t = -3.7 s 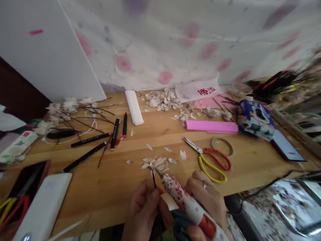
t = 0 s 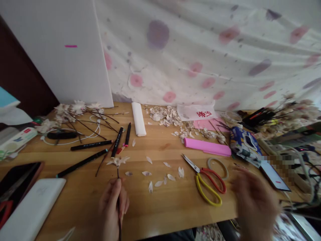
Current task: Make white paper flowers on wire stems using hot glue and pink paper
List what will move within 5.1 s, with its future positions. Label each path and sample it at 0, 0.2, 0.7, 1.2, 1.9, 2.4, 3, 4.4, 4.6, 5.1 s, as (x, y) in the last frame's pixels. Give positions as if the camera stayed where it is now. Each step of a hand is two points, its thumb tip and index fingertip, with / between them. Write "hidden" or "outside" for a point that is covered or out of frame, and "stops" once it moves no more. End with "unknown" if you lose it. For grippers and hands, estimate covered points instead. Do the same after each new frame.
white paper flower on wire stem: (118, 169) (121, 171) (125, 173) (124, 174) (129, 174) (139, 178) (155, 190) (165, 197) stops
small white petal: (165, 181) (165, 181) (165, 181) hidden hidden (170, 171) (165, 186) hidden hidden hidden
left hand: (124, 178)/(127, 184) (125, 180)/(130, 185) (128, 182)/(132, 187) (127, 183)/(130, 189) (131, 183)/(135, 189) (139, 189)/(144, 196) (155, 204)/(158, 215) (161, 212)/(173, 224) (161, 216)/(172, 228) (161, 214)/(176, 227)

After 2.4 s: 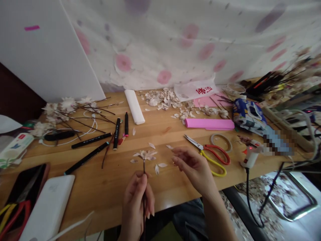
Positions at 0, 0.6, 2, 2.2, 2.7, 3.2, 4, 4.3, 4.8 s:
white paper flower on wire stem: (144, 164) (160, 173) (171, 177) (170, 178) (172, 177) (169, 178) (156, 172) (146, 165) (150, 159)
small white petal: (174, 153) (169, 168) hidden hidden hidden hidden hidden hidden hidden
left hand: (145, 174)/(151, 178) (162, 185)/(166, 194) (169, 191)/(181, 200) (169, 195)/(181, 204) (168, 193)/(184, 203) (168, 192)/(180, 200) (161, 182)/(167, 192) (151, 174)/(156, 181) (34, 201)/(5, 217)
right hand: (172, 157)/(171, 152) (170, 168)/(172, 170) (199, 196)/(176, 176) (198, 195)/(176, 175) (199, 188)/(177, 173) (200, 184)/(176, 174) (181, 185)/(182, 194) unknown

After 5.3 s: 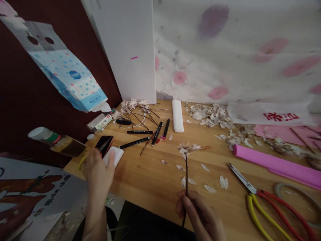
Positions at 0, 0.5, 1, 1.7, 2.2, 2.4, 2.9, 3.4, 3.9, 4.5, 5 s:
white paper flower on wire stem: (187, 163) (203, 168) (219, 188) (225, 193) (221, 192) (221, 192) (216, 192) (214, 193) (204, 183) (161, 152) (157, 149)
left hand: (111, 151)/(99, 149) (207, 186)/(207, 188) (220, 211)/(218, 217) (228, 218)/(223, 225) (220, 215)/(217, 226) (221, 215)/(217, 223) (214, 212)/(211, 221) (207, 211)/(208, 227) (195, 199)/(196, 216) (162, 170)/(157, 170) (159, 164)/(154, 165)
right hand: (184, 197)/(178, 201) (195, 202)/(184, 204) (259, 222)/(232, 187) (262, 225)/(237, 194) (261, 222)/(236, 194) (259, 218)/(235, 191) (265, 222)/(238, 192) (259, 223)/(236, 189) (262, 224)/(274, 234) (314, 240)/outside (281, 215)/(290, 229)

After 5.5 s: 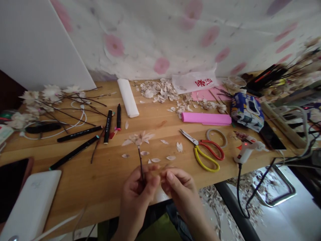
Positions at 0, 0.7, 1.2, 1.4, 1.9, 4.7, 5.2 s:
white paper flower on wire stem: (139, 151) (123, 153) (143, 153) (135, 151) (113, 151) hidden hidden
small white petal: (171, 158) (171, 158) (171, 158) (171, 158) (171, 158) (168, 165) (171, 164)
left hand: (157, 172)/(156, 169) (147, 169)/(139, 181) (158, 170)/(159, 173) (151, 166)/(152, 169) (129, 162)/(128, 177) unknown
right hand: (167, 173)/(161, 176) (173, 176)/(163, 174) (168, 180)/(161, 172) (170, 179)/(163, 173) (176, 173)/(181, 179) (171, 166)/(179, 171) (175, 161)/(190, 166)

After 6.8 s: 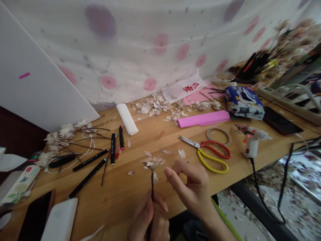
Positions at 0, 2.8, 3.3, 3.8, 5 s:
white paper flower on wire stem: (152, 173) (166, 183) (168, 182) (169, 182) (120, 170)
small white petal: hidden (179, 179) (184, 183) (179, 175) (174, 167)
left hand: (147, 199)/(164, 213) (162, 208)/(177, 226) unknown
right hand: (164, 168)/(170, 185) (168, 185)/(182, 192) (167, 186)/(188, 196) (162, 177)/(181, 189) (199, 170)/(191, 166)

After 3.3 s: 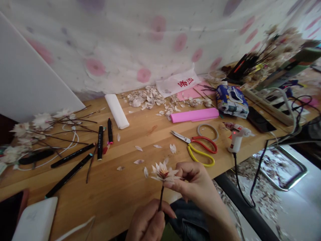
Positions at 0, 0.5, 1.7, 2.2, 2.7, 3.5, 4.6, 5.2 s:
white paper flower on wire stem: (159, 177) (160, 176) (108, 166) (105, 166) (103, 166) (107, 167) (124, 162) (138, 168)
small white petal: (175, 177) (170, 169) (165, 161) stops
right hand: (159, 182)/(179, 190) (154, 173)/(171, 183) (190, 164)/(183, 161) unknown

